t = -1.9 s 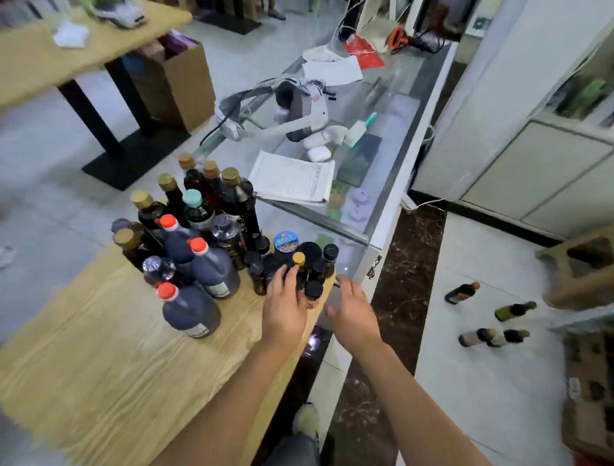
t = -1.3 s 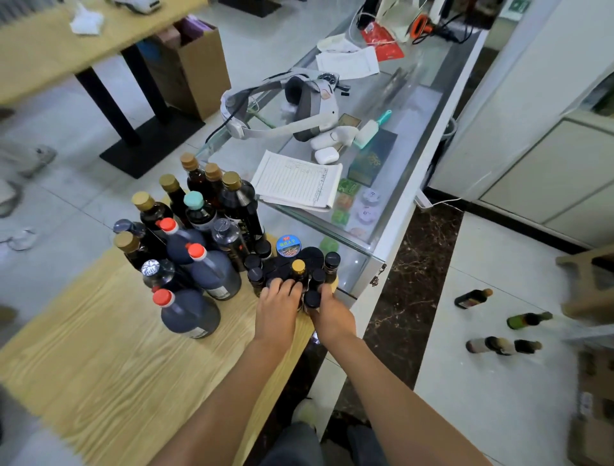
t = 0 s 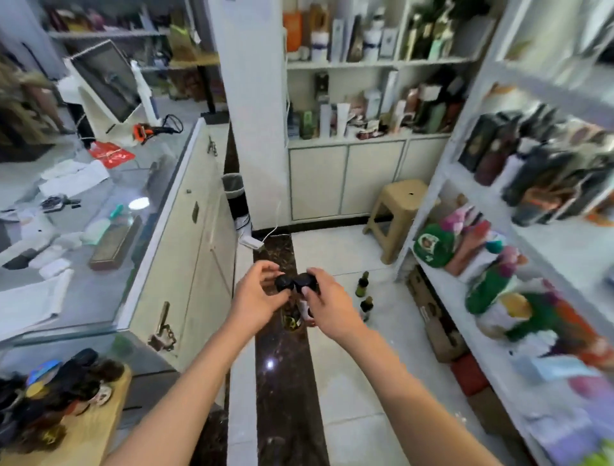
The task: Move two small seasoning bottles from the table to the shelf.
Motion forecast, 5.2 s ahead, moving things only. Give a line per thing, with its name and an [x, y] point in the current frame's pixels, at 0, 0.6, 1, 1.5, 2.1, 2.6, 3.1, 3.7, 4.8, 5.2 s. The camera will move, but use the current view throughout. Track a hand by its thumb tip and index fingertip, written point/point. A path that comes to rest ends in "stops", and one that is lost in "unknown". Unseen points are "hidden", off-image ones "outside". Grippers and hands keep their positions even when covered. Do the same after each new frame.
small orange oil bottle with black cap: [289, 306] outside outside outside outside outside outside outside outside outside
small reddish spice shaker with black cap: [306, 300] outside outside outside outside outside outside outside outside outside
left hand: [290, 295]/[280, 270] outside outside outside outside outside outside outside outside outside
right hand: [305, 288]/[307, 271] outside outside outside outside outside outside outside outside outside

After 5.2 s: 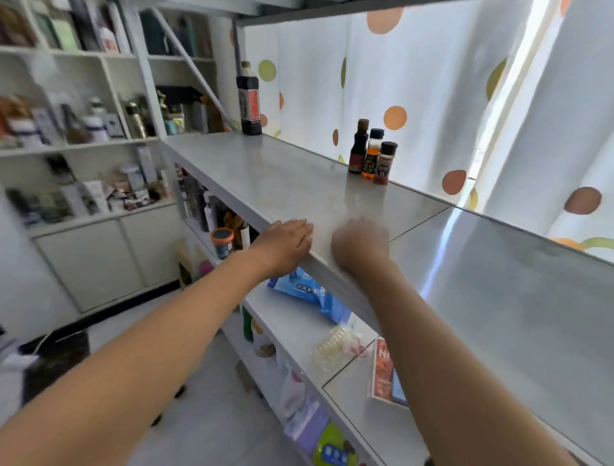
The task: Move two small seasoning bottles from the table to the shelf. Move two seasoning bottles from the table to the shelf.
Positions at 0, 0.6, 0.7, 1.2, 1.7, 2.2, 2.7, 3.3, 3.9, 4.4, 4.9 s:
small amber oil bottle with black cap and label: hidden hidden hidden outside outside outside outside outside outside outside [150, 266]
small orange oil bottle with black cap and label: hidden hidden hidden outside outside outside outside outside outside outside [151, 274]
left hand: [309, 235]/[312, 222] [129, 394]/[121, 338] outside/[8, 402] unknown
right hand: [344, 230]/[357, 220] [208, 359]/[233, 321] [87, 424]/[120, 367] unknown

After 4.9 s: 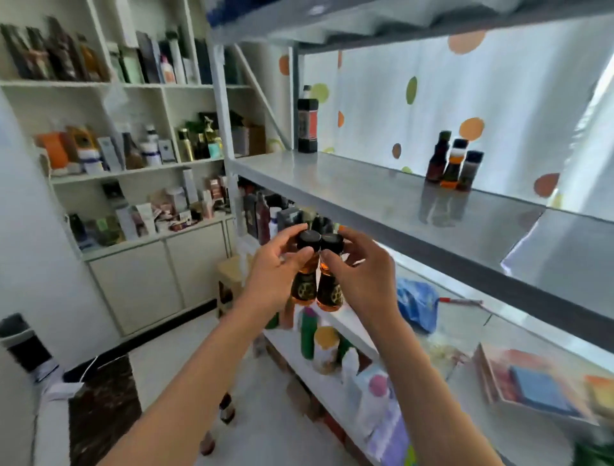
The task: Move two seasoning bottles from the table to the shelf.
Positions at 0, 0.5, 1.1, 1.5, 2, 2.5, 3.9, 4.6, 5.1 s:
small amber oil bottle with black cap and label: [306, 269] [435, 167] [436, 183] [440, 182] [438, 179] [428, 165] [429, 158] [429, 159] [433, 162]
small orange oil bottle with black cap and label: [330, 274] [455, 172] [463, 181] [462, 184] [460, 180] [447, 168] stops
left hand: [309, 247]/[307, 222] [443, 149]/[443, 132] [444, 200]/[435, 176] [444, 202]/[435, 183] [438, 198]/[432, 186] [429, 183]/[427, 175] [424, 180]/[419, 175] [417, 178]/[418, 177] [395, 194]/[397, 195]
right hand: [323, 250]/[333, 229] [455, 152]/[459, 143] [460, 171]/[466, 152] [465, 202]/[456, 193] [455, 196]/[458, 186] [441, 183]/[450, 177] [441, 186]/[440, 186] [439, 188]/[439, 189] [410, 206]/[412, 202]

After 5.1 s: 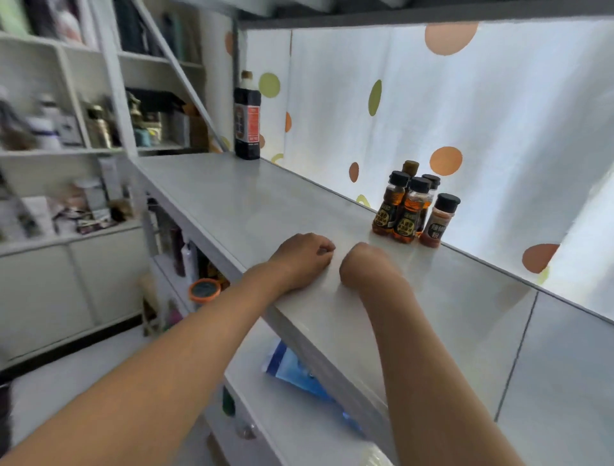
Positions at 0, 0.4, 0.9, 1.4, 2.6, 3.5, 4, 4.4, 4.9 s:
left hand: [330, 251]/[335, 249] [273, 331]/[277, 300] outside unknown
right hand: [350, 271]/[357, 262] [300, 347]/[321, 303] outside unknown

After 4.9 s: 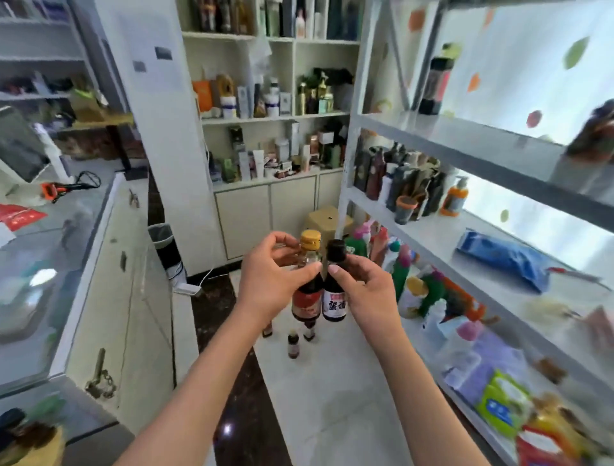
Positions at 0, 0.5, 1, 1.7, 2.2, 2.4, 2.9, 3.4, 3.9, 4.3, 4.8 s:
small sauce bottle with yellow cap and red label: [308, 279] [492, 221] [564, 158] [576, 136] [577, 139] [574, 134] stops
small soy sauce bottle with black cap and white label: [335, 282] [524, 230] [587, 172] [597, 147] [601, 149] outside outside stops
left hand: [321, 267]/[298, 247] [506, 209]/[486, 194] [580, 151]/[550, 146] [587, 137]/[574, 127] [574, 155]/[572, 139] [572, 149]/[567, 134] [573, 145]/[570, 132] [573, 146]/[570, 132] [573, 150]/[567, 141] [566, 155]/[542, 140] [536, 172]/[526, 172]
right hand: [331, 265]/[332, 259] [514, 215]/[520, 210] [588, 156]/[595, 154] [600, 140]/[606, 135] [594, 160]/[605, 147] [610, 159]/outside outside outside [610, 164]/[603, 163] [603, 164]/[599, 169] [582, 180]/[595, 179]

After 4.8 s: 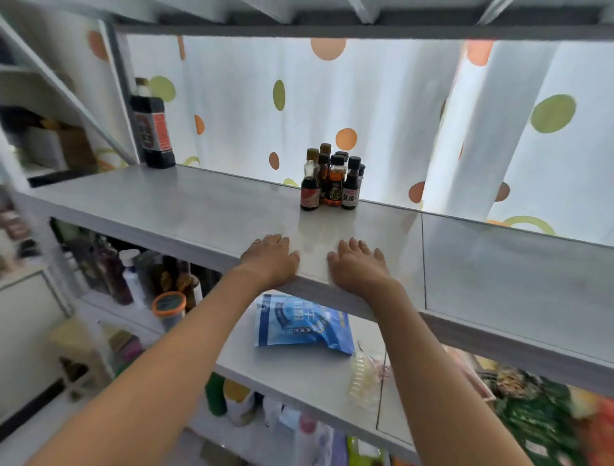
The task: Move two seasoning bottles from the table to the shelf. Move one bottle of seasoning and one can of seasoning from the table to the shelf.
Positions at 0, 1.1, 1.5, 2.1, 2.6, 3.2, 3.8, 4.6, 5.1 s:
right hand: [335, 252]/[344, 240] outside unknown

